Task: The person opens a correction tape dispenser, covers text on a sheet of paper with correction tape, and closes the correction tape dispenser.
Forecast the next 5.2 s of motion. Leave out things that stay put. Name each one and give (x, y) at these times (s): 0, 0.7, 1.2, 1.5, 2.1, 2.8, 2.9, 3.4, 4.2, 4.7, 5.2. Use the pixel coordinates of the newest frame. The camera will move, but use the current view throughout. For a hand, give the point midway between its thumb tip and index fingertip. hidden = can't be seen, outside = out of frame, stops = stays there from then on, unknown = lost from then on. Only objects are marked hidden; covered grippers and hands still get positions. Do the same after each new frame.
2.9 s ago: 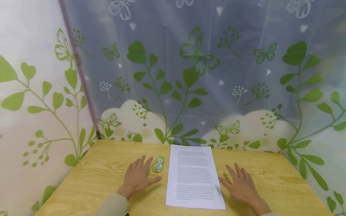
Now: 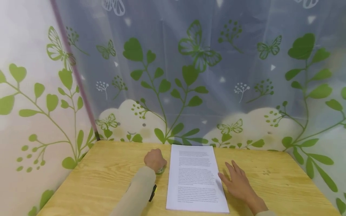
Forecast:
green correction tape dispenser: (162, 169) (160, 163) (163, 154) (170, 158) (181, 162) (194, 164) (196, 164) (198, 167) (199, 166) (202, 166) (203, 167)
left hand: (162, 160) (160, 155) (164, 149) (170, 151) (177, 155) (187, 157) (189, 158) (195, 162) (191, 160) (192, 163) (193, 169)
right hand: (220, 164) (219, 164) (220, 165) (218, 165) (212, 162) (205, 158) (205, 157) (201, 157) (204, 158) (206, 158) (207, 158)

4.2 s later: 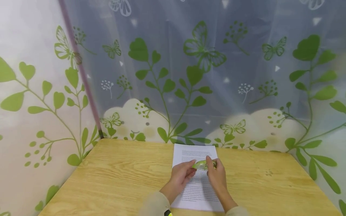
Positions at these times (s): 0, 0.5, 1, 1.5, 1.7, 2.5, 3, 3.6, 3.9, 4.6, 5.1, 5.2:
green correction tape dispenser: (202, 165) (205, 165) (206, 167) (206, 167) (206, 167) (204, 168) (207, 169) (207, 172) (208, 172) (208, 173) (205, 166) (201, 164)
left hand: (194, 159) (195, 162) (196, 168) (198, 170) (198, 171) (197, 168) (179, 164) (177, 163) stops
right hand: (207, 158) (209, 157) (210, 158) (211, 159) (211, 159) (209, 160) (211, 161) (211, 163) (212, 163) (211, 163) (204, 157) (200, 156)

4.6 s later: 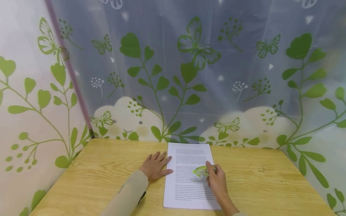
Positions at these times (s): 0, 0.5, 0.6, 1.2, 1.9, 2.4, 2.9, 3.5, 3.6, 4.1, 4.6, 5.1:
green correction tape dispenser: (203, 172) (200, 164) (196, 163) (187, 160) stops
left hand: (171, 161) (171, 161) (171, 161) (171, 161) (173, 166) (174, 169) (174, 168) unknown
right hand: (206, 162) (199, 156) (195, 155) (184, 153) (183, 154) stops

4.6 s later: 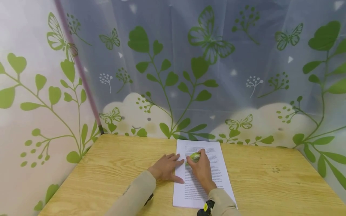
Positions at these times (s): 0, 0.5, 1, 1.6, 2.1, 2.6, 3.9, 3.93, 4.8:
green correction tape dispenser: (195, 158) (195, 159) (197, 158) (198, 158) (200, 158) (203, 159) (207, 159) (207, 159) (210, 159)
right hand: (191, 153) (192, 154) (194, 154) (195, 154) (197, 154) (199, 154) (202, 155) (203, 155) (206, 156)

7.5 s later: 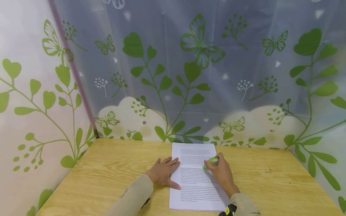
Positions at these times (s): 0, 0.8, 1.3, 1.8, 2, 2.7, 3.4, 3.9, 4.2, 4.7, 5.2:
green correction tape dispenser: (212, 162) (216, 162) (218, 162) (219, 162) (219, 162) (225, 161) (209, 158) (192, 161) stops
right hand: (208, 158) (211, 158) (212, 157) (214, 157) (214, 158) (220, 154) (205, 151) (189, 156) stops

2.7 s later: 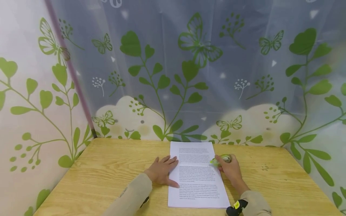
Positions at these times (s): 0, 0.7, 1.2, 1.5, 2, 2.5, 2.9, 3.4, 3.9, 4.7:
green correction tape dispenser: (222, 160) (207, 156) (190, 160) stops
right hand: (218, 152) (203, 150) (187, 154) stops

